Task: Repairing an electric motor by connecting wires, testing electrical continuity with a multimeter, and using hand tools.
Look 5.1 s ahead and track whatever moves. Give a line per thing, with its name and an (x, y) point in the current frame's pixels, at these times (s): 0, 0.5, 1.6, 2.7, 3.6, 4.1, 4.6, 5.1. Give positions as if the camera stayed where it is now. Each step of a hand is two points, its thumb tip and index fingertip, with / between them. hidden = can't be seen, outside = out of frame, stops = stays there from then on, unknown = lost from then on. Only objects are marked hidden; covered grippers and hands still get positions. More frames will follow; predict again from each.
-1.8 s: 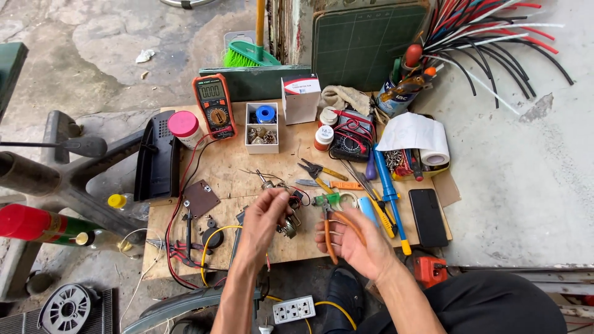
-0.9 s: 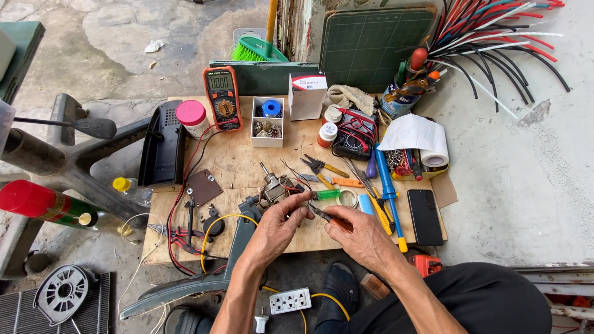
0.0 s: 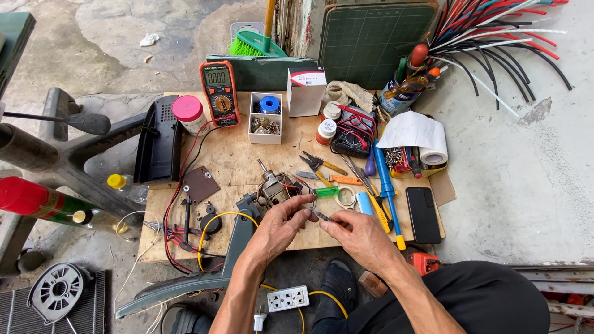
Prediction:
orange-handled side cutters: (322, 217) (344, 202) (328, 186) (339, 206) (336, 214) (322, 225) (317, 215) (297, 200)
left hand: (305, 213)/(315, 197) (318, 225)/(310, 197) (296, 199)/(299, 191) (321, 197)/(323, 199) (314, 200)/(317, 201) (310, 206)/(307, 216) (275, 182)/(280, 187) (218, 139)/(229, 147)
right hand: (327, 226)/(327, 228) (343, 210)/(343, 216) (326, 195)/(326, 203) (335, 211)/(332, 217) (328, 216)/(330, 216) (321, 230)/(330, 229) (320, 224)/(337, 220) (290, 215)/(288, 205)

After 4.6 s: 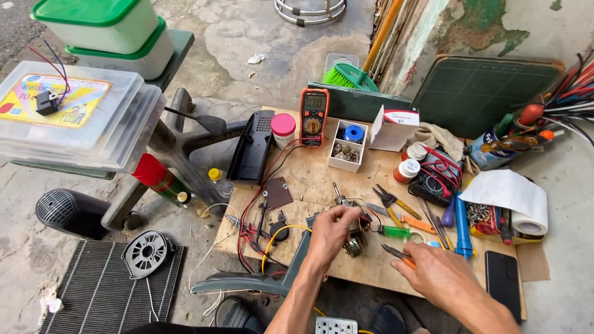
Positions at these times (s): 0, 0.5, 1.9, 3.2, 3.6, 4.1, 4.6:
orange-handled side cutters: (398, 255) (376, 235) (389, 244) stops
yellow-handled wire stripper: (391, 202) (391, 202) (389, 178) (366, 254) (365, 256) stops
left hand: (360, 212)/(362, 218) (318, 162)/(323, 170) (392, 233)/(393, 238) (347, 245)/(349, 243) stops
right hand: (395, 264)/(413, 264) (362, 245)/(360, 235) (384, 185)/(397, 172) (366, 266)/(362, 270) (365, 270)/(369, 257) (364, 275)/(370, 249) (369, 272)/(372, 254)

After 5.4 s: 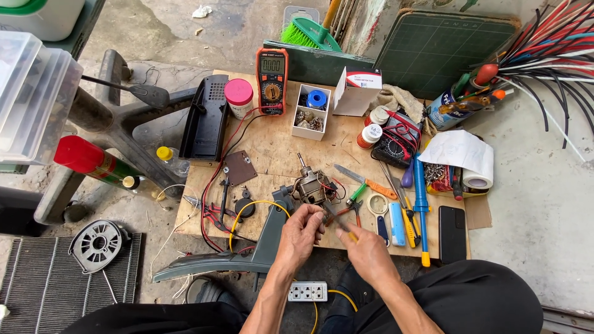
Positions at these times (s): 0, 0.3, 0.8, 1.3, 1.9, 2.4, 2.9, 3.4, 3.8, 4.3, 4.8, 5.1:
yellow-handled wire stripper: (341, 225) (370, 203) (351, 210) (383, 204) (386, 201) (393, 202) (380, 201) (342, 219) (341, 219) (341, 219) (344, 220) (346, 221)
left hand: (320, 215)/(325, 217) (320, 216)/(325, 215) (332, 215)/(340, 220) (338, 216)/(326, 210) (337, 213)/(335, 214) (349, 221)/(352, 214) (346, 202)/(347, 204) (323, 206)/(327, 197) (322, 205)/(327, 203) (325, 207)/(328, 205) (327, 207)/(330, 207) (330, 206)/(333, 209)
right hand: (340, 235)/(345, 228) (362, 213)/(358, 224) (338, 231)/(339, 219) (365, 220)/(366, 209) (366, 215)/(368, 206) (371, 215)/(373, 205) (360, 216)/(361, 207) (342, 229)/(348, 212) (341, 232)/(349, 211) (340, 232)/(350, 210) (343, 231)/(349, 215) (346, 231)/(351, 214)

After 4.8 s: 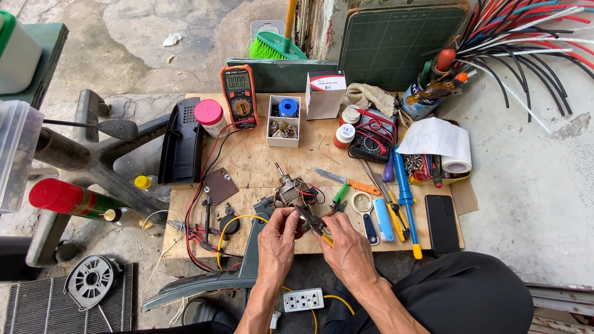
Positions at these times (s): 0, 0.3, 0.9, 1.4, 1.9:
yellow-handled wire stripper: (316, 225) (319, 226) (358, 199) (353, 212) (338, 217)
left hand: (297, 215)/(301, 214) (300, 214)/(304, 216) (302, 215)/(309, 216) (292, 214)/(297, 207) (283, 217)/(277, 205)
right hand: (317, 236)/(321, 220) (321, 236)/(323, 219) (348, 208)/(347, 218) (342, 223)/(364, 214) (348, 204)/(347, 210)

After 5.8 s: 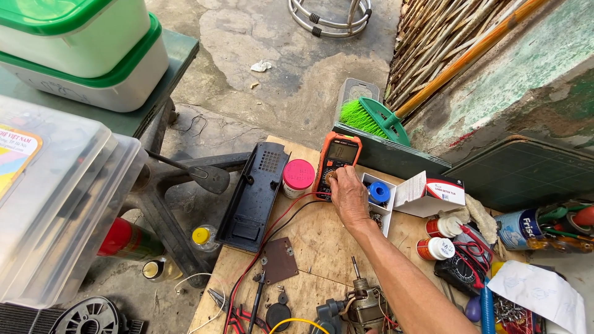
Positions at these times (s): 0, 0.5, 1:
right hand: (329, 180)/(335, 181) (332, 180)/(337, 180) (315, 228)/(315, 214)

